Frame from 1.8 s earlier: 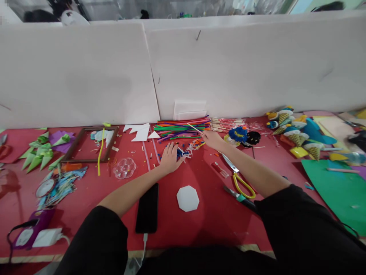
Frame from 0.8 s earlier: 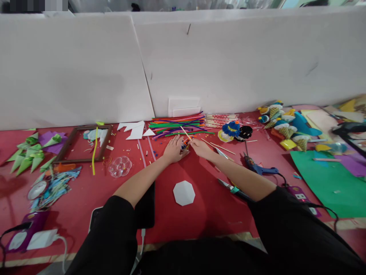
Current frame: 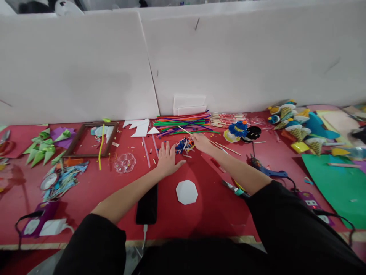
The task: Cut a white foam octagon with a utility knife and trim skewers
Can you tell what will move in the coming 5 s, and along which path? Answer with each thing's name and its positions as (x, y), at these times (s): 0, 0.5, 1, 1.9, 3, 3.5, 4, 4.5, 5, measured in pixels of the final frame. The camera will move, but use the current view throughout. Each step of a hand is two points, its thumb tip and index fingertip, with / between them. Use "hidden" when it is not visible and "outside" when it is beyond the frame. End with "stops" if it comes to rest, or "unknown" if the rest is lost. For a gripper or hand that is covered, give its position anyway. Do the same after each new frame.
long wooden skewer: (188, 134) (193, 134) (198, 129) (193, 133) (232, 156) (230, 163) (231, 168) (193, 154) (209, 133)
pile of colorful craft scraps: (185, 146) (185, 146) (185, 146) (185, 146) (185, 146) (189, 146) (200, 144) (196, 144) (196, 144)
left hand: (184, 162)/(174, 146) (176, 154)/(166, 143) (176, 150)/(164, 140) (180, 147)/(175, 138) (178, 143)/(171, 135) (190, 153)/(183, 139) (207, 150)/(204, 137) (173, 127)/(179, 126) (164, 132)/(183, 127)
right hand: (186, 142)/(187, 138) (190, 144)/(191, 140) (201, 138)/(196, 140) (191, 141)/(192, 138) (225, 164)/(217, 164) (224, 171)/(214, 170) (224, 176)/(217, 176) (189, 142)/(186, 152) (198, 132)/(189, 137)

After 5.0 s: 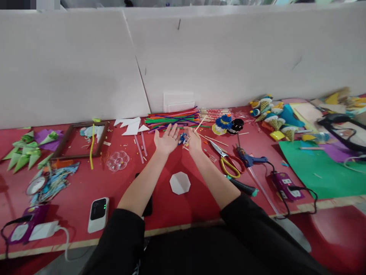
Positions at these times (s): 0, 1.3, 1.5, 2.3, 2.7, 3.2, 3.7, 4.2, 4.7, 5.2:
long wooden skewer: (198, 128) (161, 157) (157, 156) (154, 160) (161, 168) (176, 174) (176, 173) (175, 172) (165, 170) (155, 166)
short wooden skewer: (216, 141) (216, 141) (216, 140) (169, 179) (159, 193) (167, 195) (167, 196) (167, 195) (172, 193) (185, 161)
left hand: (156, 129)/(173, 124) (164, 164)/(164, 165) (161, 165)/(161, 163) (165, 175)/(166, 174) (169, 181)/(169, 184) (178, 186)/(178, 191) (180, 189)/(178, 189) (179, 187)/(177, 188) (172, 175)/(169, 177) (161, 167)/(162, 163)
right hand: (187, 127)/(180, 132) (222, 145)/(218, 145) (225, 145)/(221, 144) (174, 189)/(172, 191) (181, 183)/(178, 181) (183, 185)/(178, 187) (184, 185)/(182, 189) (185, 181)/(185, 184) (189, 165)/(187, 158) (192, 165)/(190, 165)

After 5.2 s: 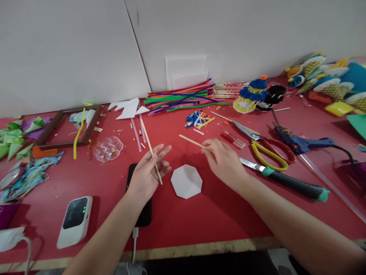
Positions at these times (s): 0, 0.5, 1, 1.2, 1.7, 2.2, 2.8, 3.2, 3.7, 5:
long wooden skewer: (151, 150) (152, 152) (152, 150) (151, 149) (172, 206) (163, 189) (176, 190) (178, 193) stops
short wooden skewer: (196, 143) (212, 138) stops
long wooden skewer: (232, 122) (232, 122) (232, 122) (232, 122) (232, 122) (232, 122) (232, 122) (232, 122) (232, 122) (241, 123)
white foam octagon: (186, 182) (186, 182) (176, 141) stops
scissors with yellow and red handles: (257, 139) (257, 139) (257, 139) (257, 139) (257, 139) (257, 138) (264, 141) (230, 179) stops
left hand: (159, 152)/(162, 147) (156, 152)/(160, 146) (157, 151)/(162, 149) (158, 150)/(161, 148) (172, 172)/(175, 155) (172, 164)/(166, 155) (176, 168)/(178, 157) (176, 168)/(176, 159) (180, 171)/(180, 161) (177, 168)/(173, 160)
right hand: (206, 151)/(203, 150) (187, 202)/(189, 189) (186, 173)/(188, 171) (186, 171)/(186, 169) (198, 154)/(195, 157) (271, 155)/(273, 154) (269, 158)/(284, 162) (254, 194)/(248, 186) (221, 144)/(216, 139) (247, 133)/(242, 131)

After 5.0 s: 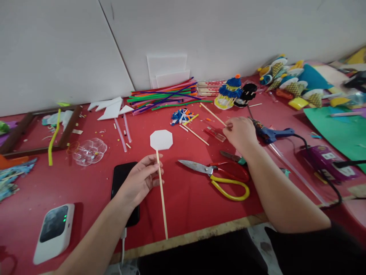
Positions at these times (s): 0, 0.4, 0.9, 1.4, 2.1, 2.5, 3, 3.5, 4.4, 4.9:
long wooden skewer: (162, 193) (165, 191) (167, 192) (174, 195) (172, 198) (170, 212) (172, 200) (170, 201) (167, 197) (170, 199)
long wooden skewer: (220, 121) (194, 137) (183, 165) (174, 190) (169, 195) (170, 218) (169, 200) (168, 203) (167, 196) (169, 198)
left hand: (162, 167)/(157, 160) (165, 168)/(162, 159) (168, 169)/(164, 163) (175, 176)/(175, 170) (176, 175)/(176, 175) (184, 188)/(185, 187) (181, 184)/(184, 185) (175, 173)/(179, 176) (181, 180)/(181, 181) (182, 180)/(180, 182)
right hand: (225, 129)/(222, 127) (186, 154)/(185, 155) (192, 165)/(174, 164) (184, 184)/(171, 187) (187, 183)/(165, 183) (175, 179)/(172, 174) (179, 167)/(176, 162) (179, 169)/(176, 162) (177, 168)/(181, 162) (178, 172)/(175, 162)

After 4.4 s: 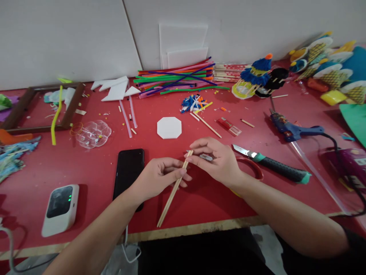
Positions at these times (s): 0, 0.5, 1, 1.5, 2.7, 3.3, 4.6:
long wooden skewer: (173, 188) (178, 191) (173, 189) (168, 184) (155, 191) (153, 199) (161, 195)
long wooden skewer: (176, 189) (180, 192) (176, 188) (173, 182) (171, 183) (172, 192) (173, 194)
scissors with yellow and red handles: (229, 167) (229, 167) (229, 167) (229, 167) (233, 183) (235, 196) (234, 195)
left hand: (190, 172)/(189, 172) (192, 172)/(188, 173) (184, 164)/(180, 166) (178, 158)/(175, 161) (177, 161)/(177, 163) (185, 171)/(181, 176) (189, 176)/(182, 179)
right hand: (186, 159)/(190, 152) (188, 163)/(185, 151) (207, 135)/(221, 149) (258, 144)/(253, 129) (242, 197)/(242, 190) (231, 211)/(242, 205) (231, 212)/(243, 203)

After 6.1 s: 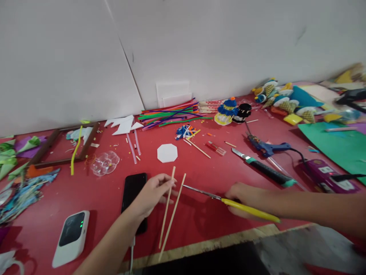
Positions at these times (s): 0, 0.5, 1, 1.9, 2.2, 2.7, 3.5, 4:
long wooden skewer: (167, 207) (150, 162) (153, 161) stops
long wooden skewer: (173, 217) (174, 225) (183, 210) (186, 196) (187, 197) (186, 192) (173, 195) (175, 191)
scissors with yellow and red handles: (220, 199) (221, 203) (236, 205) (245, 200) (244, 200) (241, 208) (211, 197) (213, 198)
left hand: (176, 181)/(172, 183) (154, 148)/(152, 149) (189, 189)/(189, 201) (186, 200)/(194, 200) (186, 200)/(195, 202) (189, 187)/(197, 193) (181, 183)/(185, 184) (184, 180)/(187, 181)
right hand: (235, 215)/(241, 218) (235, 213)/(239, 219) (234, 212)/(248, 217) (254, 198)/(252, 202) (252, 200)/(252, 202) (252, 219)/(252, 223) (211, 210)/(233, 222) (225, 219)/(237, 221)

